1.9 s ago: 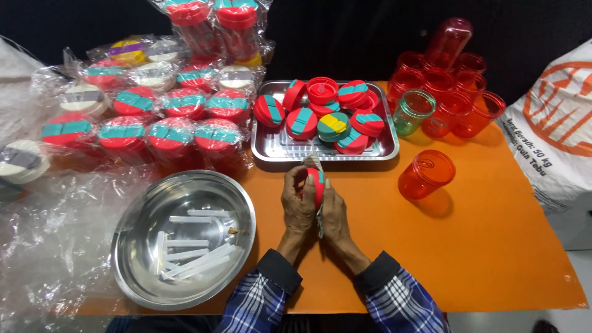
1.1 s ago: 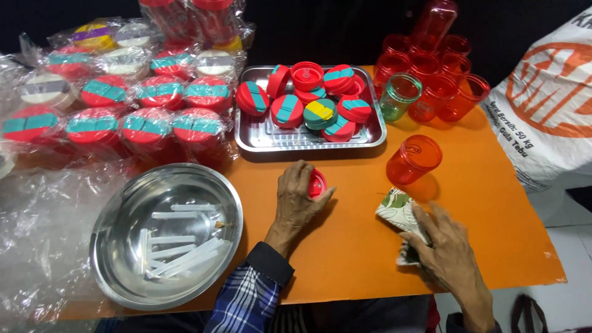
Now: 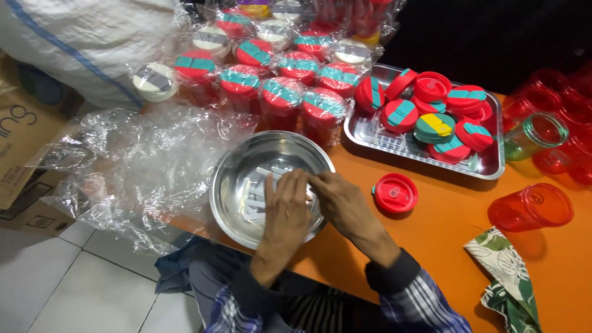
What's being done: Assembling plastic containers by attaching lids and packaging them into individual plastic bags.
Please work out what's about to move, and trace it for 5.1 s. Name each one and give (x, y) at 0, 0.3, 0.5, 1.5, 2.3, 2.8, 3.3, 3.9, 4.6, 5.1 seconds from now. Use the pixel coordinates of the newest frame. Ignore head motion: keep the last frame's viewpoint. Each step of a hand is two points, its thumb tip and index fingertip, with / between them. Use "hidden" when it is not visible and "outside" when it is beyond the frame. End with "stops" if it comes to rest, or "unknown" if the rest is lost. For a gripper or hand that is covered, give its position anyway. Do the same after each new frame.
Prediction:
translucent plastic straw: (281, 172) (302, 171) (314, 170) (398, 165) (403, 174) (413, 173) (405, 180) (401, 181) stops
left hand: (305, 203)/(308, 177) (283, 210)/(281, 178) (282, 211)/(281, 179) (399, 218)/(386, 185) (406, 209)/(397, 168) (398, 202)/(398, 178) (392, 192)/(388, 183) stops
right hand: (320, 188)/(308, 182) (301, 184)/(299, 180) (297, 182)/(298, 180) (400, 171)/(404, 165) (413, 186)/(416, 182) (416, 177)/(419, 173) (400, 182)/(403, 177) (396, 182)/(397, 176) stops

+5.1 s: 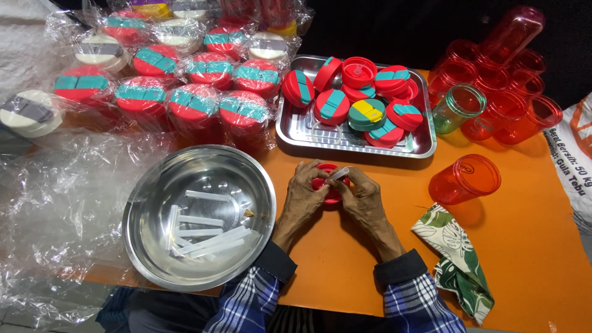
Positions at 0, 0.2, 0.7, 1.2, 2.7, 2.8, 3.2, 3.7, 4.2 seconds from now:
left hand: (329, 186)/(329, 178) (330, 185)/(330, 179) (327, 186)/(330, 181) (332, 183)/(329, 180) (329, 184)/(327, 182) (330, 183)/(328, 182) (330, 183)/(328, 182) (334, 181)/(331, 180) (339, 195)/(322, 168)
right hand: (331, 180)/(331, 175) (330, 178)/(332, 175) (329, 178)/(336, 180) (324, 182)/(326, 169) (328, 180)/(333, 178) (328, 180)/(333, 179) (328, 180)/(334, 180) (326, 181)/(332, 174) (379, 221)/(398, 207)

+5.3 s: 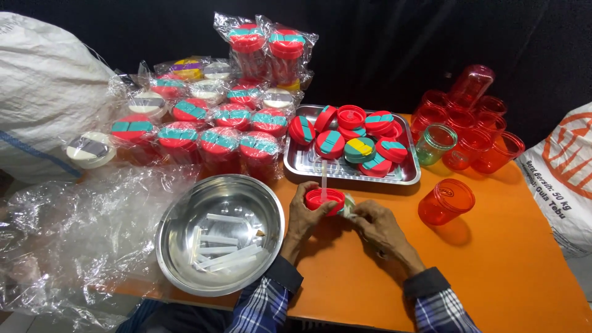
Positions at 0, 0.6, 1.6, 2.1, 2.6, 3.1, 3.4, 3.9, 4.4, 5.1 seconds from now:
red lid with teal flip tab: (325, 201) (322, 197) (333, 201) (330, 198) (330, 196) (334, 200) (335, 203) (336, 203) (337, 201) (330, 211)
green and white leaf-print cloth: (350, 209) (377, 199) (350, 189) (367, 176) (352, 185) (352, 181) (352, 185) (365, 217) (368, 220) (366, 241)
translucent plastic straw: (325, 180) (324, 173) (337, 185) (343, 191) (341, 193) (338, 196) (341, 199) (352, 193) (358, 190) (348, 201)
left hand: (335, 205)/(316, 185) (328, 194)/(314, 184) (335, 197)/(328, 184) (339, 205)/(322, 186) (344, 206)/(324, 183) (318, 186)/(328, 200) (320, 182)/(338, 191) (321, 183)/(336, 190) (337, 199)/(329, 184) (319, 184)/(344, 205)
right hand: (352, 221)/(351, 213) (394, 193)/(379, 202) (351, 214)/(344, 203) (371, 196)/(365, 182) (354, 206)/(345, 196) (356, 200)/(350, 190) (360, 199)/(347, 190) (369, 195)/(362, 184) (367, 201)/(362, 191) (357, 213)/(349, 207)

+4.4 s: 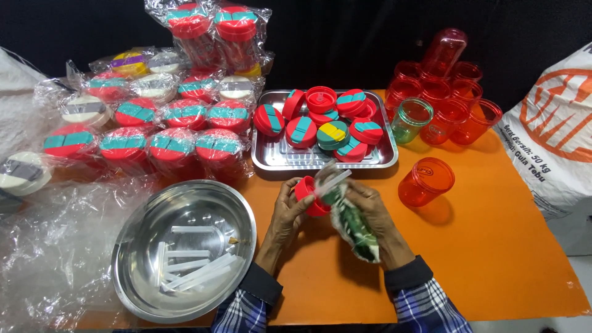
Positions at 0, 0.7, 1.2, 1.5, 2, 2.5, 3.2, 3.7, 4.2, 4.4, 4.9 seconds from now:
red lid with teal flip tab: (312, 197) (306, 208) (315, 199) (316, 196) (311, 203) (309, 209) (309, 204) (313, 203) (307, 206) (309, 207) (316, 199)
green and white leaf-print cloth: (347, 213) (347, 234) (354, 216) (352, 212) (352, 216) (350, 224) (324, 188) (335, 172) (344, 215) (341, 228) (343, 222)
translucent plastic straw: (333, 183) (324, 195) (332, 184) (333, 182) (331, 192) (326, 197) (322, 197) (319, 197) (324, 190) (328, 192) (339, 186)
left hand: (311, 195)/(303, 179) (291, 182)/(321, 200) (303, 186)/(313, 185) (322, 207)/(308, 179) (293, 182)/(312, 187) (299, 182)/(321, 203) (294, 181)/(320, 197) (295, 181)/(319, 193) (295, 182)/(317, 198) (296, 186)/(321, 200) (307, 190)/(321, 185)
right hand: (342, 195)/(337, 184) (334, 208)/(326, 202) (348, 193)/(340, 191) (345, 186)/(340, 193) (353, 194)/(345, 186) (346, 200)/(335, 192) (334, 209)/(325, 202) (337, 196)/(335, 185) (347, 195)/(339, 185) (332, 203)/(325, 197) (332, 202)/(328, 195)

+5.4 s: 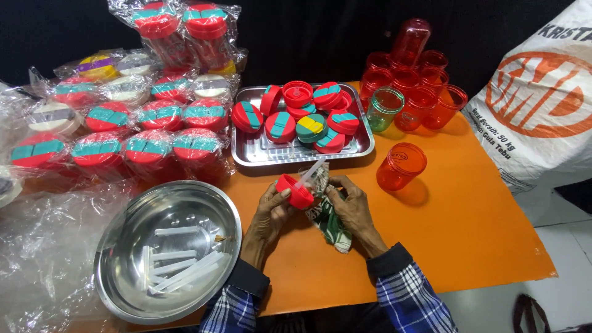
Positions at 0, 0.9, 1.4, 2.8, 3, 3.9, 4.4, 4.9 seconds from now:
red lid with teal flip tab: (294, 191) (297, 195) (292, 192) (292, 171) (294, 176) (293, 178) stops
green and white leaf-print cloth: (327, 213) (354, 220) (323, 233) stops
translucent red cup: (401, 166) (401, 166) (401, 166) (308, 203) (308, 204) (294, 202) (292, 206) (290, 204)
left hand: (290, 188)/(291, 180) (310, 210)/(283, 178) (303, 203)/(283, 179) (309, 189)/(286, 148) (311, 192)/(289, 158) (314, 199)/(272, 168) stops
right hand: (328, 187)/(326, 181) (381, 235)/(365, 225) (385, 182)/(437, 146) (288, 211)/(312, 180) (290, 211)/(312, 177) (293, 217)/(305, 169) (303, 205)/(304, 173) (291, 218)/(280, 162)

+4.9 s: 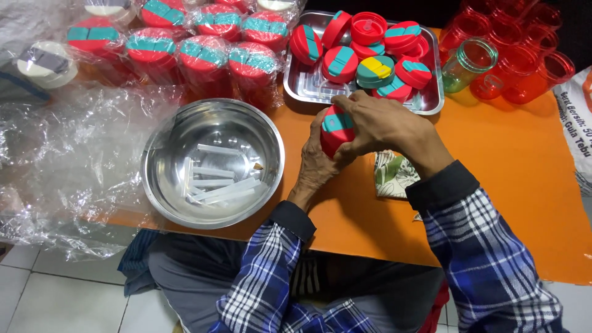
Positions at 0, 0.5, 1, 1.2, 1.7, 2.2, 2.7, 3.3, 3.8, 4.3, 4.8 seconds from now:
right hand: (336, 163)/(335, 102) (346, 161)/(337, 102) (328, 153)/(350, 112) (317, 139)/(362, 113) (332, 139)/(336, 104) (349, 165)/(332, 103) (338, 135)/(366, 121) (365, 158)/(333, 106) (344, 157)/(343, 103) (349, 155)/(373, 85) (339, 162)/(356, 106)

